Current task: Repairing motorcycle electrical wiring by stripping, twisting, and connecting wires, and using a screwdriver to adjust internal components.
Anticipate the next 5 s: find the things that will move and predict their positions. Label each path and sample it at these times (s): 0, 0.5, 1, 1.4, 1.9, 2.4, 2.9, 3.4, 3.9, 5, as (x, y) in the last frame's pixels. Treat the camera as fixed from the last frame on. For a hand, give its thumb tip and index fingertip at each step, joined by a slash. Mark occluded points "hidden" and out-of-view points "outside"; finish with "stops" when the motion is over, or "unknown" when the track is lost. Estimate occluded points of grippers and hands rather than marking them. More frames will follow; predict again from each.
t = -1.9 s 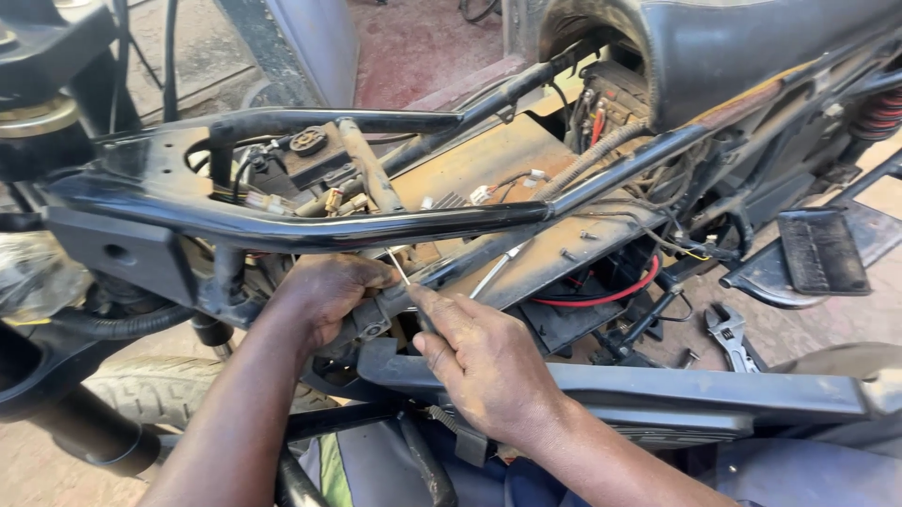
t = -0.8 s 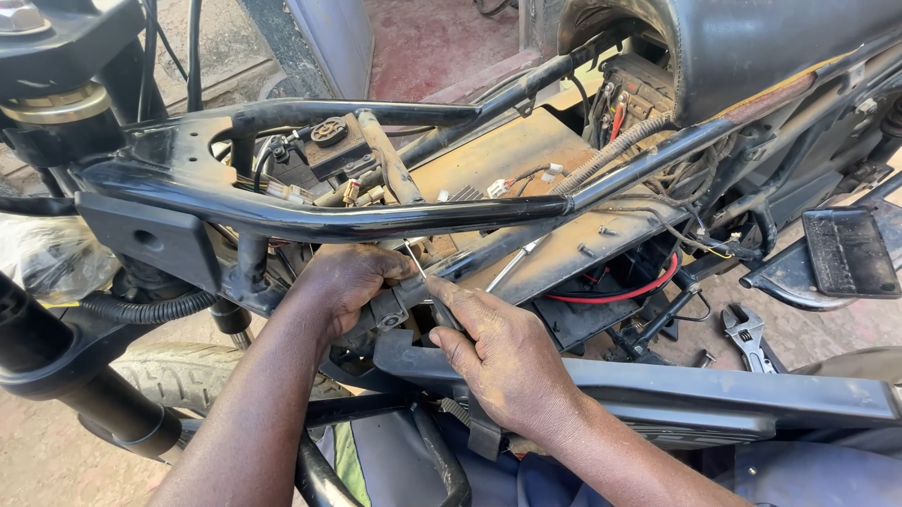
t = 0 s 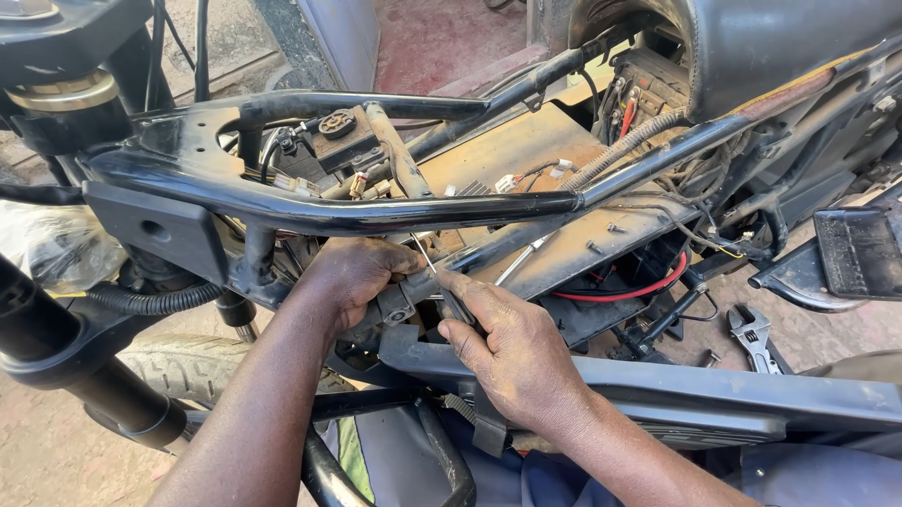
right hand: (448, 325)/(440, 274) (450, 326)/(442, 274) (454, 322)/(449, 274) (451, 308)/(450, 265) (453, 323)/(445, 278) (454, 324)/(446, 278) (459, 321)/(449, 275) (450, 322)/(447, 276) (453, 304)/(450, 268) (457, 323)/(451, 284)

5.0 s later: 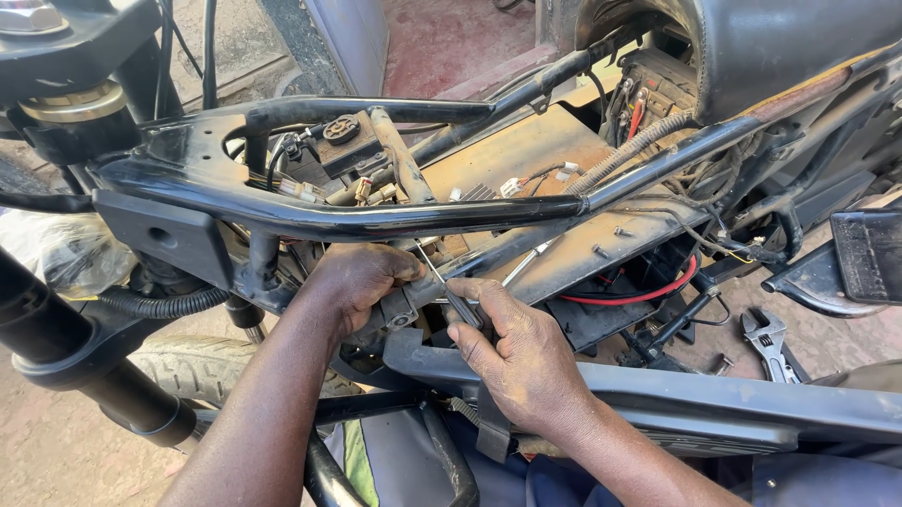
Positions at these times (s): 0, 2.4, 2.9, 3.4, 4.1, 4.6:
small black-handled screwdriver: (458, 301) outside (848, 184) (826, 183) (815, 187) (716, 171)
right hand: (458, 328)/(453, 289) outside (855, 183)/(831, 167) (818, 192)/(805, 179) (803, 202)/(767, 187) (736, 184)/(742, 191)

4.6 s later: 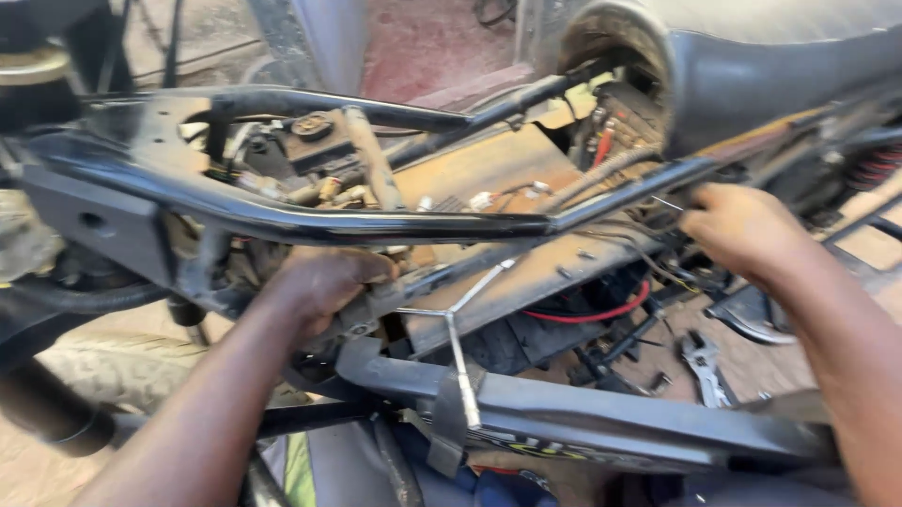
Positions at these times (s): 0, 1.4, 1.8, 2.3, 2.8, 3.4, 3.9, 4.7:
left hand: (397, 273)/(393, 276) (392, 259)/(384, 267) (392, 267)/(382, 265) (383, 283)/(368, 274) (387, 279)/(389, 269) (397, 282)/(359, 299) (388, 278)/(367, 275) (401, 252)/(396, 254)
right hand: (697, 222)/(701, 229) (680, 218)/(671, 194) (670, 219)/(680, 222) (677, 221)/(665, 201) (674, 216)/(667, 203) (682, 209)/(679, 204) (677, 213)/(689, 222) (674, 211)/(672, 202)

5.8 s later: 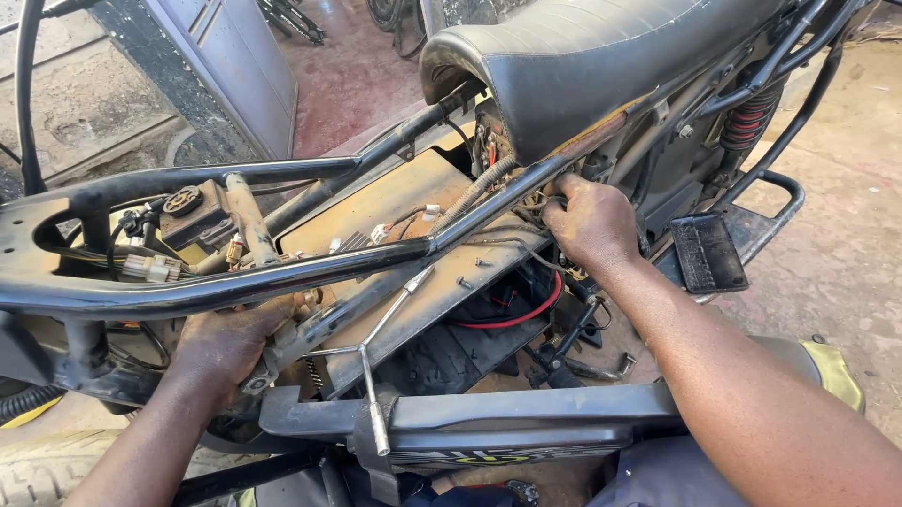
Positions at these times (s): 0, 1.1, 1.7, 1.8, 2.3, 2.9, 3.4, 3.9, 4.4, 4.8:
left hand: (298, 301)/(282, 310) (514, 213)/(515, 213) (443, 170)/(467, 193) (443, 177)/(469, 195) (438, 192)/(467, 195) (430, 208)/(443, 207) (419, 207)/(442, 204) (430, 201)/(428, 204) (435, 198)/(434, 201) (451, 187)/(465, 181)
right hand: (552, 205)/(549, 198) (521, 296)/(510, 258) (519, 312)/(506, 311) (518, 313)/(503, 314) (517, 318)/(504, 317) (519, 325)/(511, 328) (522, 328)/(512, 331) (519, 333)/(512, 334) (515, 336)/(507, 335) (512, 338)/(512, 341)

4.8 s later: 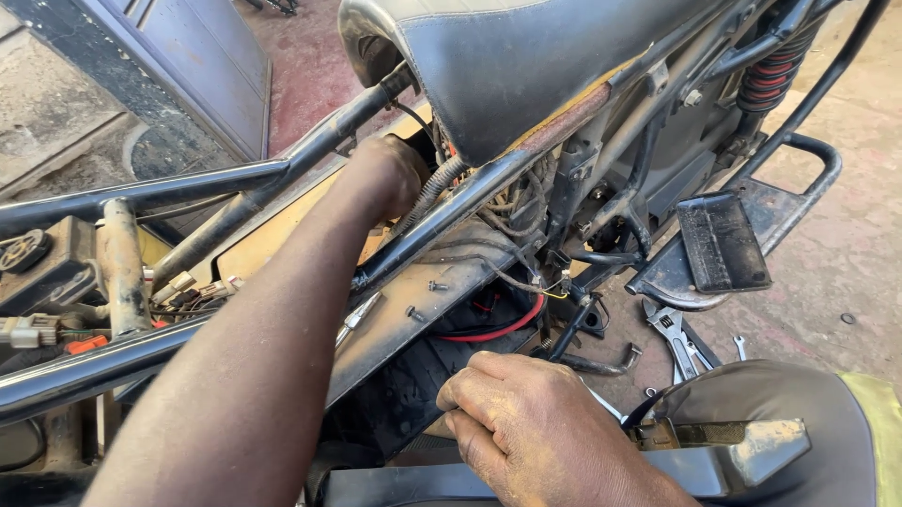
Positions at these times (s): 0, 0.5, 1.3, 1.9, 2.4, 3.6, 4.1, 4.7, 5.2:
left hand: (403, 190)/(424, 180) (383, 209)/(403, 196) (369, 212)/(385, 202) (380, 206)/(389, 197) (372, 199)/(390, 195) (383, 198)/(396, 188) (389, 192)/(394, 196) (425, 189)/(432, 178) (429, 192)/(433, 189)
right hand: (449, 420)/(451, 421) (447, 427)/(449, 424) (449, 432)/(447, 428) (449, 440)/(447, 428) (450, 442)/(451, 429) (448, 440)/(453, 428) (470, 434)/(465, 422) (473, 418)/(459, 415) (469, 419)/(460, 416)

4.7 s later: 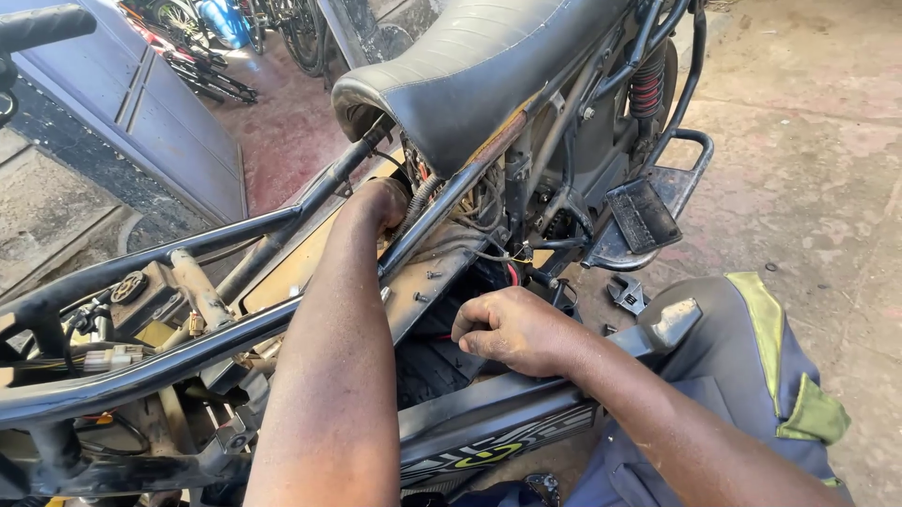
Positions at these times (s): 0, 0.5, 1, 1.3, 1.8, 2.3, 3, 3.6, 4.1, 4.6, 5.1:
left hand: (400, 218)/(404, 210) (404, 218)/(407, 216) (400, 213)/(403, 209) (388, 207)/(391, 205) (385, 195)/(373, 182) (366, 181)/(367, 177) (367, 184)/(369, 181) (360, 179)/(363, 180) (364, 181)/(370, 181) (357, 174)/(368, 177) (354, 171)/(368, 176)
right hand: (466, 335)/(457, 339) (463, 338)/(458, 341) (458, 345)/(455, 349) (458, 336)/(450, 338) (494, 214)/(496, 216) (446, 229)/(464, 224) (436, 232)/(462, 225) (419, 232)/(457, 231) (416, 233)/(449, 227) (402, 231)/(433, 222) (408, 228)/(432, 212)

